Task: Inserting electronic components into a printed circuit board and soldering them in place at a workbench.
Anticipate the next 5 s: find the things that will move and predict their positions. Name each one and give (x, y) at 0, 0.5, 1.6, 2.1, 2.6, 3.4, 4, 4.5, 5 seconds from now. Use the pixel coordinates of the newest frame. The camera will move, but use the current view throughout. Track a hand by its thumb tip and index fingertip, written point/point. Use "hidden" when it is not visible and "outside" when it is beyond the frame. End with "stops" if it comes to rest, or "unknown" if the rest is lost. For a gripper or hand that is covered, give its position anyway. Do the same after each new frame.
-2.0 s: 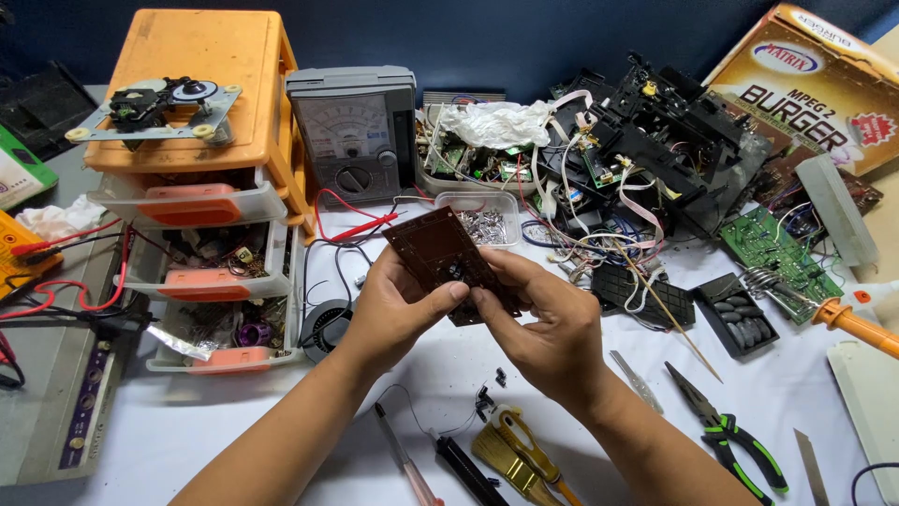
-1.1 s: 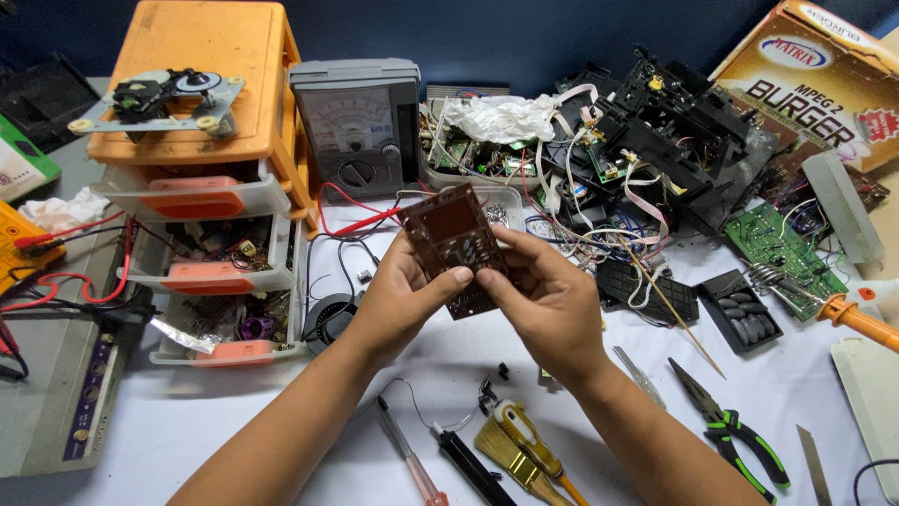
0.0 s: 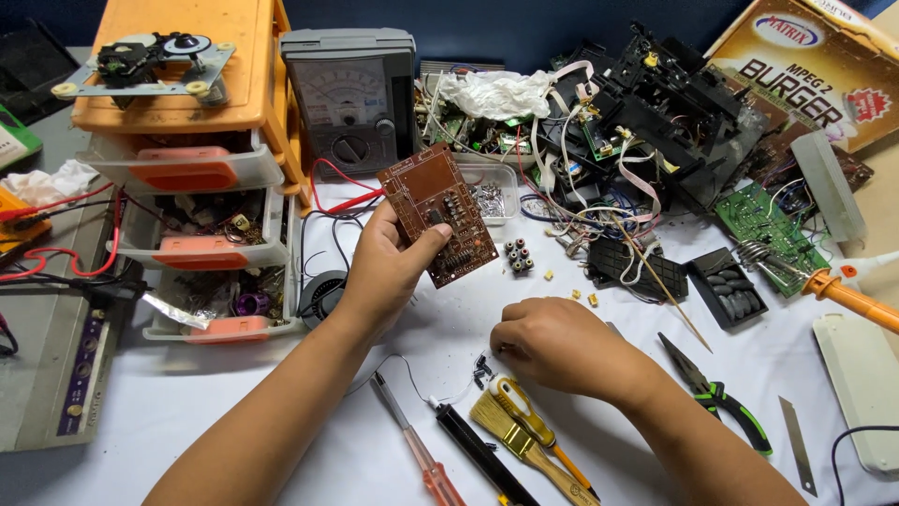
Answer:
brown and green circuit board: (437, 214) (457, 227) stops
small black capacitor: (497, 347) (495, 236) (502, 235) (501, 236) (499, 236) (487, 236) stops
left hand: (451, 224)/(439, 201) (470, 240)/(457, 214) (473, 248)/(460, 212) (476, 245)/(460, 215) (476, 245)/(461, 214) (476, 253)/(461, 215) (481, 255)/(467, 217) stops
right hand: (509, 357)/(498, 352) (499, 244)/(495, 231) (508, 237)/(507, 230) (506, 241)/(506, 228) (505, 242)/(504, 229) (498, 237)/(494, 230) stops

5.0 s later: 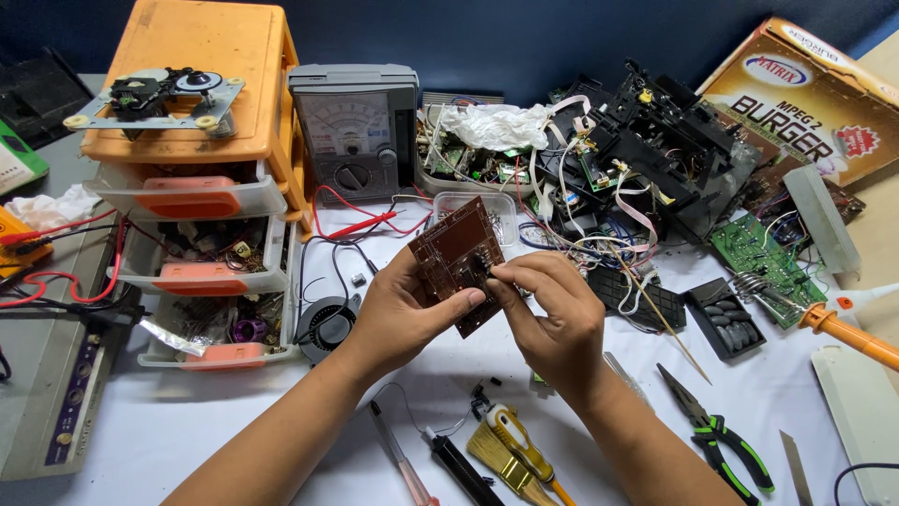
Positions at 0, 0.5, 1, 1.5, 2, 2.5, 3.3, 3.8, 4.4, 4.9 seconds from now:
brown and green circuit board: (461, 263) (459, 263) (465, 266) (465, 261) (471, 268) (472, 269) (474, 271) stops
left hand: (482, 291)/(470, 249) (483, 293)/(470, 249) (487, 294)/(475, 253) (483, 285)/(473, 249) (487, 298)/(480, 257) (487, 299)/(479, 260) (490, 295)/(482, 262) (489, 298)/(482, 268) (487, 298)/(480, 280) (487, 300)/(483, 279)
right hand: (493, 274)/(491, 270) (490, 277)/(488, 275) (491, 275)/(490, 275) (500, 277)/(516, 234) (489, 293)/(482, 264) (486, 295)/(481, 275) (493, 288)/(493, 245) (489, 287)/(486, 246) (500, 284)/(492, 250) (496, 283)/(494, 247)

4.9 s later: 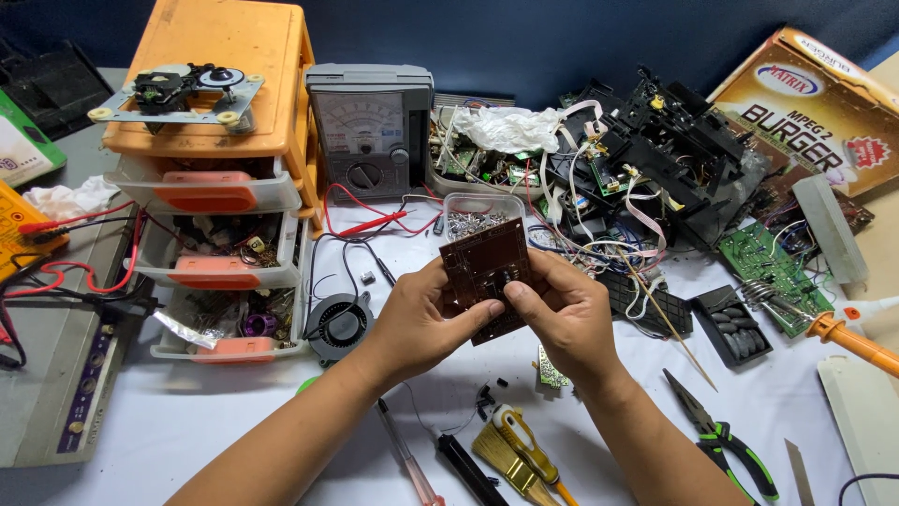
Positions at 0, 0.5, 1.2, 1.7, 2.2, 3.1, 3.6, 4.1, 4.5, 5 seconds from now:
brown and green circuit board: (489, 277) (491, 276) (475, 267) (464, 257) (458, 253) (456, 250) (461, 256) stops
small black capacitor: hidden hidden hidden hidden hidden hidden (528, 276) (515, 255) (513, 257) (510, 259)
left hand: (499, 300)/(495, 279) (499, 302)/(495, 285) (495, 277)/(477, 250) (480, 268)/(461, 243) (472, 259)/(455, 236) (462, 262)/(451, 229) (472, 266)/(456, 237) (477, 267)/(462, 237) stops
right hand: (508, 283)/(506, 248) (507, 278)/(504, 252) (524, 262)/(520, 230) (584, 261)/(575, 230) (512, 385)/(504, 386) (486, 405)/(499, 414) (535, 277)/(533, 257) (527, 258)/(518, 242) (524, 261)/(517, 248) (519, 265)/(513, 252)

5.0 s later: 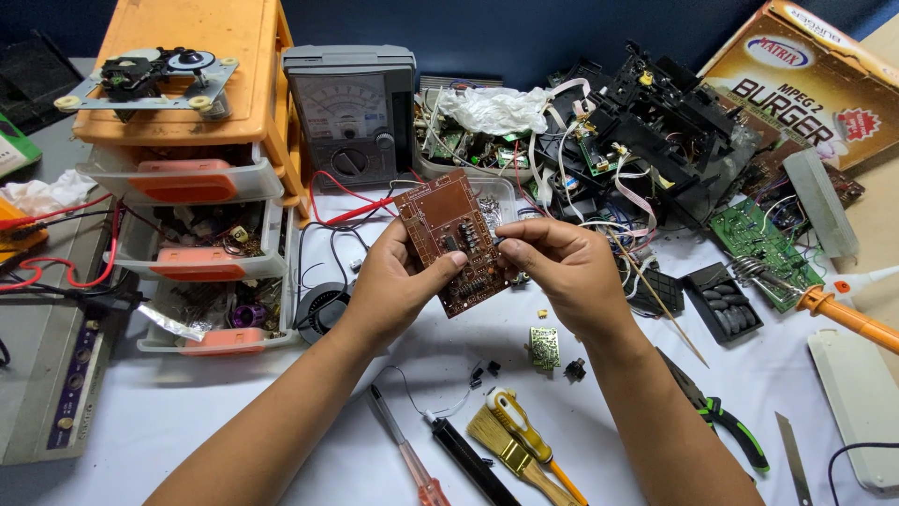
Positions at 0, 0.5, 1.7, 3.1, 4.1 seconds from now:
small black capacitor: (497, 240) (479, 244) (478, 247) (476, 250) hidden
left hand: (467, 252)/(451, 223) (469, 256)/(449, 217) (474, 269)/(456, 225) (475, 266)/(457, 215) (457, 251)/(435, 217)
right hand: (507, 246)/(501, 233) (487, 247)/(483, 234) (487, 246)/(482, 242) (484, 248)/(482, 248) (495, 250)/(493, 222)

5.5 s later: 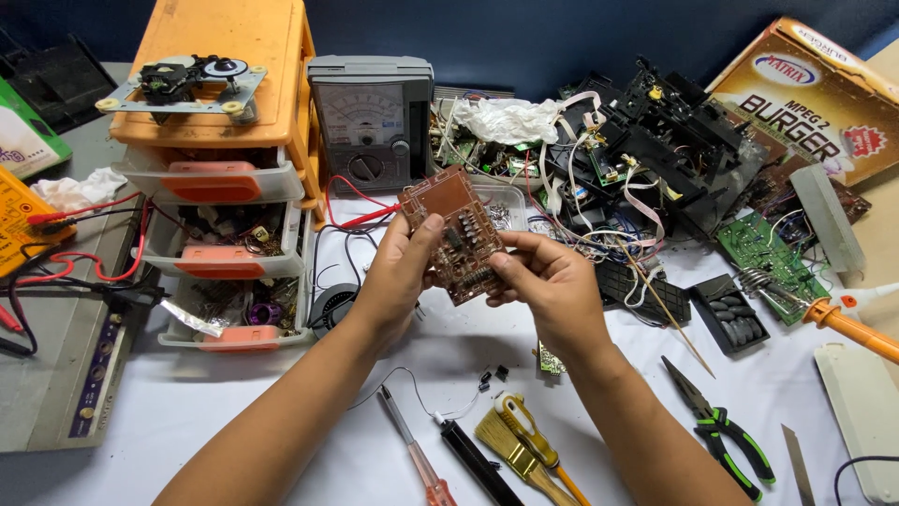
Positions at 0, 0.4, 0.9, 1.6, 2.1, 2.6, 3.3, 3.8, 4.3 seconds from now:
brown and green circuit board: (455, 233) (487, 256) (472, 295) (473, 310) stops
left hand: (440, 213)/(448, 207) (423, 215)/(427, 204) (414, 217)/(424, 203) (428, 223)/(430, 205) (474, 333)/(478, 290) (470, 334)/(477, 304) (471, 334)/(477, 299) (458, 274)/(477, 227) (470, 406)/(445, 404)
right hand: (499, 257)/(499, 235) (532, 283)/(533, 266) (517, 311)/(511, 307) (510, 337)/(509, 333) (508, 338)/(508, 333) (503, 334)/(507, 333) (504, 334)/(506, 330) (511, 331)/(512, 323) (635, 335)/(631, 311)

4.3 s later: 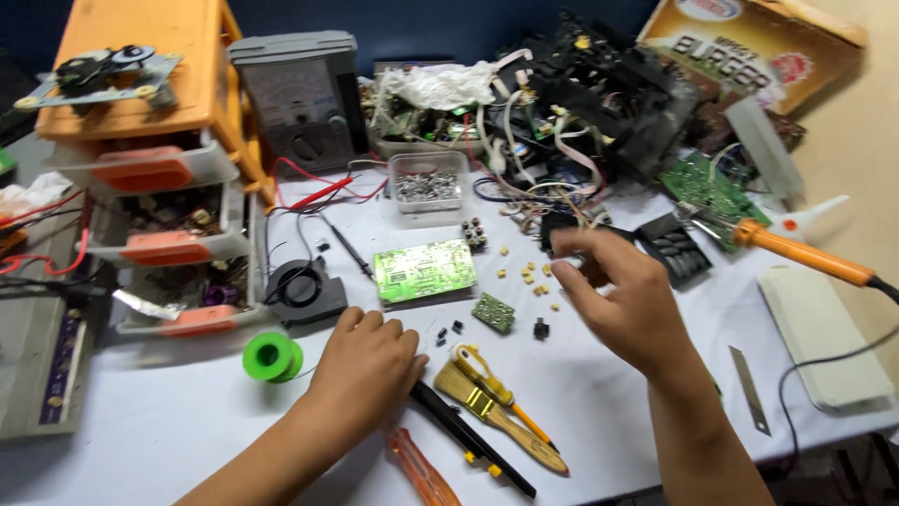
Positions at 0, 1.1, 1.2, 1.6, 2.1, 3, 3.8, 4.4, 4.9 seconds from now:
orange soldering iron: (756, 235) (804, 242) (825, 243) (832, 196) (594, 225) (544, 267) (536, 282) stops
thin solder wire: hidden (371, 277) (373, 252) (423, 238) (417, 259) (416, 262) (421, 269) stops
left hand: (425, 358)/(401, 359) (360, 273)/(357, 277) (359, 261)/(356, 265) (411, 241)/(413, 244) (403, 266)/(403, 264) (402, 269)/(403, 266) (406, 274)/(406, 273) stops
right hand: (558, 266)/(554, 245) (853, 246)/(833, 254) (878, 252)/(853, 254) (833, 208)/(830, 196) (605, 226)/(608, 220) (547, 266)/(543, 264) (537, 281)/(537, 281) stops

